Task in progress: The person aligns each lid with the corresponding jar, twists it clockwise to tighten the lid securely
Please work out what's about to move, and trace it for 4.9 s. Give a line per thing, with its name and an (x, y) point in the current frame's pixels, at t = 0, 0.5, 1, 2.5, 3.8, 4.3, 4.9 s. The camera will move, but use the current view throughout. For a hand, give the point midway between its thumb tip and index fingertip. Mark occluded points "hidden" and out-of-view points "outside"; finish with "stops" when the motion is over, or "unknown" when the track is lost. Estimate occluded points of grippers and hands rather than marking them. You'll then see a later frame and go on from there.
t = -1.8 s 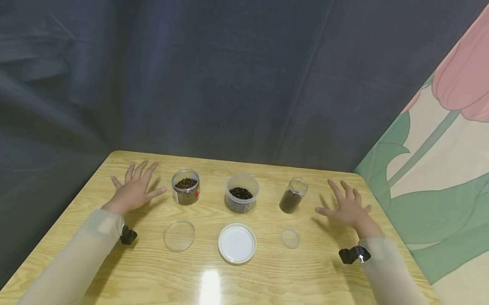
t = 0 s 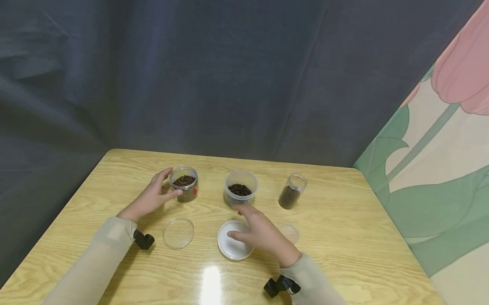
clear jar of coffee beans with red label: (184, 184) (184, 184) (184, 184) hidden (185, 188) (184, 193) (183, 202)
large clear plastic lid: (178, 233) (178, 233) (178, 233) (178, 233) (191, 222) (197, 210) (204, 201)
right hand: (235, 219) (212, 222) (194, 229) (180, 232) (197, 217) (200, 205) (206, 196)

